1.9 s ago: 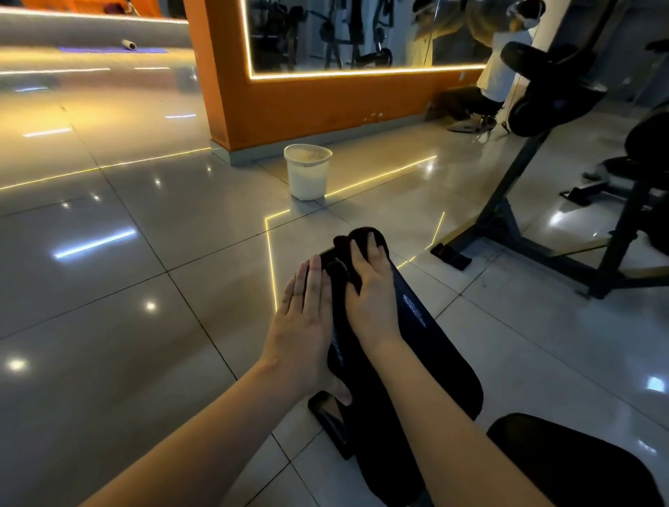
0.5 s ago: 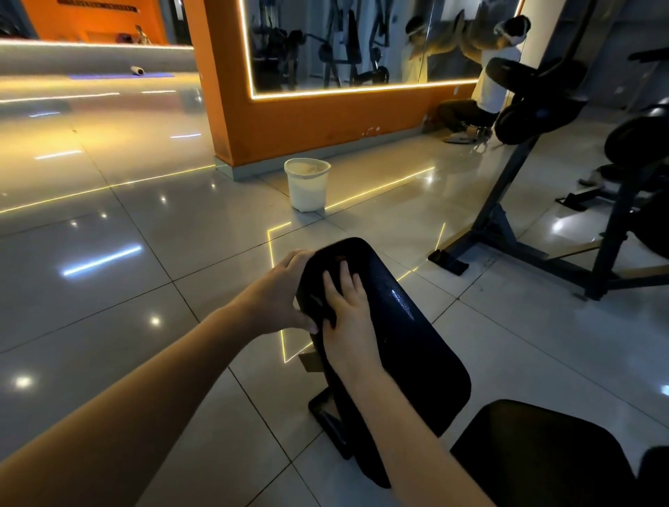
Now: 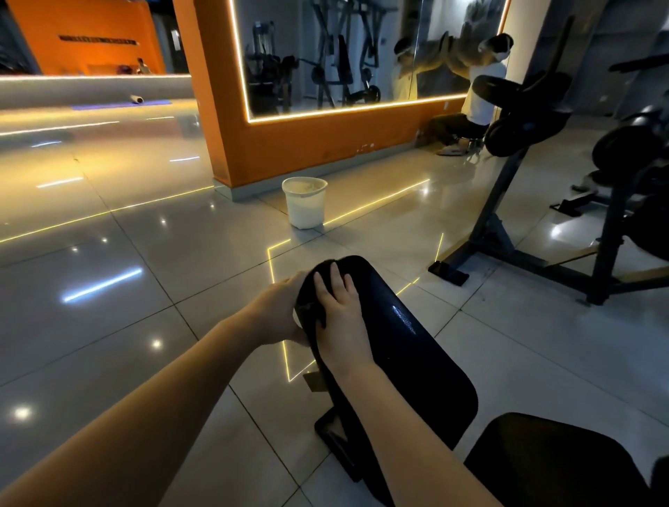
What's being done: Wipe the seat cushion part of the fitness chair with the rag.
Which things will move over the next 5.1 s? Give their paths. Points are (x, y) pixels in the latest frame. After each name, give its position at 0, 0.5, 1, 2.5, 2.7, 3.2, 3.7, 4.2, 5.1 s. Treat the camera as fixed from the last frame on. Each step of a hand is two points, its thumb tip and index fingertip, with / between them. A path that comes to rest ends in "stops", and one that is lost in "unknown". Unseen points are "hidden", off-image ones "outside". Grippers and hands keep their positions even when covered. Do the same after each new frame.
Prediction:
dark brown rag: (319, 289) (355, 317) (359, 357) (386, 382) (402, 315) (389, 379) (398, 389) (406, 304) (363, 417)
left hand: (316, 340)/(320, 272) (321, 336)/(340, 260) (320, 340)/(339, 261) (337, 378)/(363, 283) (336, 378)/(363, 284) (341, 382)/(377, 309) (340, 382)/(378, 312) (340, 379)/(375, 306) (342, 382)/(363, 296)
right hand: (316, 311)/(321, 264) (346, 327)/(358, 281) (347, 376)/(359, 325) (372, 396)/(387, 350) (388, 332)/(397, 295) (383, 387)/(396, 340) (380, 400)/(402, 356) (399, 318)/(413, 289) (354, 459)/(366, 397)

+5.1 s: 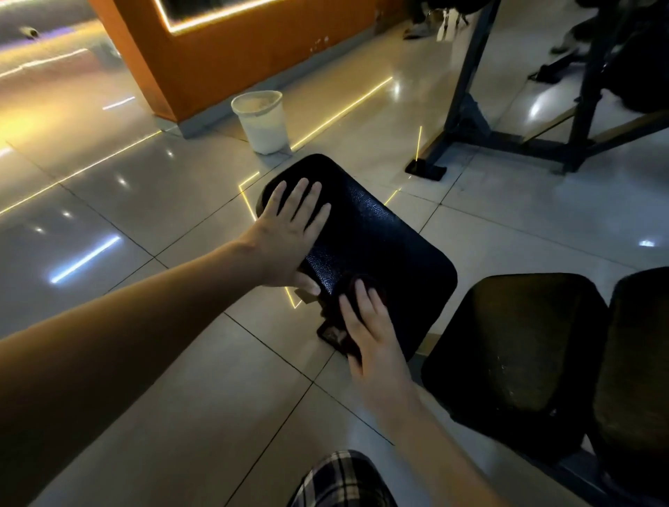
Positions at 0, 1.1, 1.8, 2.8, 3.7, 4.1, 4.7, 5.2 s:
dark brown rag: (347, 308) (410, 235) (434, 248) (406, 323) (382, 317) (369, 212) (352, 220) (361, 275)
left hand: (322, 284)/(327, 195) (343, 320)/(366, 229) (341, 321)/(369, 232) (345, 325)/(379, 250) (342, 311)/(368, 231) (345, 308)/(329, 197) (348, 309)/(314, 202) (342, 304)/(313, 200)
right hand: (345, 345)/(345, 290) (403, 250)/(417, 220) (428, 258)/(442, 234) (391, 327)/(423, 296) (364, 331)/(387, 291) (357, 240)/(361, 194) (343, 245)/(342, 198) (348, 286)/(358, 238)

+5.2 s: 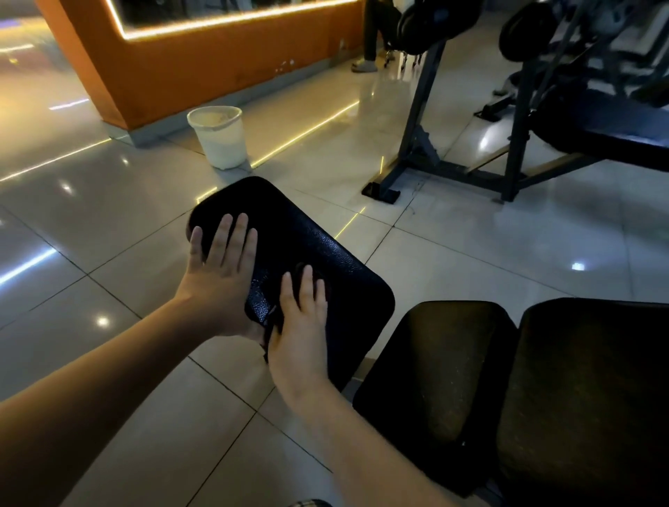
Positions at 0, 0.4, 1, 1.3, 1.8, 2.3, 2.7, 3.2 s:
dark brown rag: (293, 301) (280, 202) (267, 229) (258, 204) (276, 234) (294, 258) (251, 194) (263, 223)
left hand: (273, 330)/(245, 223) (279, 337)/(249, 225) (279, 334)/(238, 224) (282, 334)/(240, 223) (282, 335)/(234, 227) (281, 337)/(235, 225) (277, 337)/(234, 228) (333, 356)/(286, 300)
right hand: (280, 312)/(290, 263) (272, 231)/(269, 185) (287, 253)/(252, 213) (270, 225)/(245, 185) (284, 257)/(258, 211) (312, 287)/(275, 242) (266, 224)/(243, 187) (264, 240)/(235, 202)

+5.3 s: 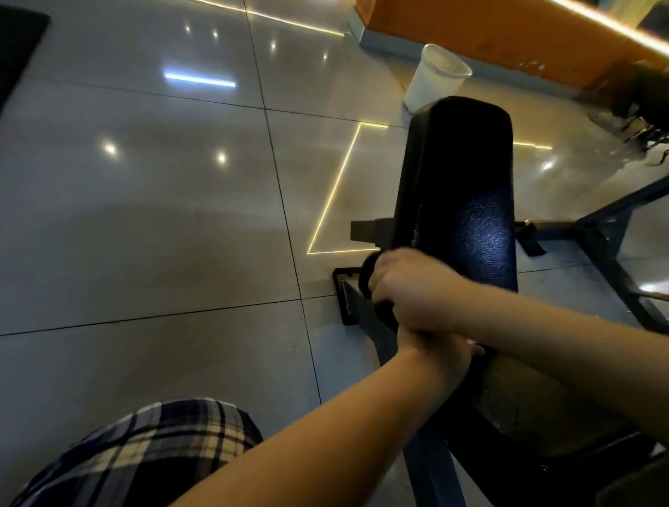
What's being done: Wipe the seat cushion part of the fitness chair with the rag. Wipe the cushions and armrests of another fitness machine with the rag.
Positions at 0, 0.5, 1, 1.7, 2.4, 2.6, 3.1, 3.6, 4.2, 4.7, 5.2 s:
dark brown rag: (376, 280) (414, 122) (418, 135) (440, 90) (487, 203) (481, 217) outside hidden hidden hidden hidden
right hand: (387, 306)/(371, 306) (436, 145)/(405, 133) (449, 169)/(415, 149) (453, 110)/(435, 86) (478, 242)/(471, 195) (471, 238)/(458, 208) outside unknown

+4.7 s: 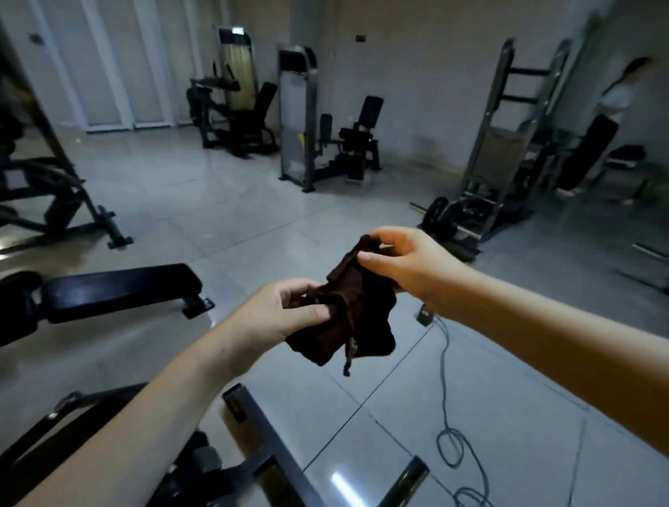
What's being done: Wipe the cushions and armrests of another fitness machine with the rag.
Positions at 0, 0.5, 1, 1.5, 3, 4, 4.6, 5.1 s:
dark brown rag: (348, 308) (565, 229) (487, 193) (384, 135) (70, 111) outside outside outside
left hand: (334, 315)/(340, 302) (562, 200)/(554, 202) (504, 172)/(491, 173) (396, 119)/(384, 122) (74, 86)/(46, 87) outside outside outside
right hand: (355, 255)/(354, 260) (586, 192)/(560, 200) (508, 192)/(499, 174) (385, 133)/(376, 120) (52, 99)/(45, 103) outside outside outside

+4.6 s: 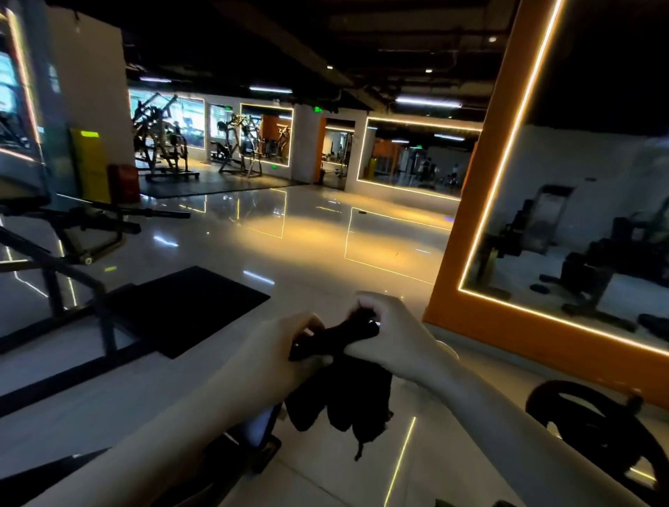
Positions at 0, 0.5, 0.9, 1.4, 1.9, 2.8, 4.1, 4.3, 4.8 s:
dark brown rag: (341, 374) (276, 332) (198, 348) (132, 427) outside outside outside outside outside
left hand: (330, 358)/(328, 343) (249, 309)/(254, 320) (178, 332)/(186, 331) outside outside outside outside/(85, 500) outside/(92, 495) outside/(94, 496)
right hand: (345, 341)/(345, 331) (267, 309)/(281, 305) (183, 334)/(183, 342) (117, 405)/(103, 424) outside outside outside outside outside

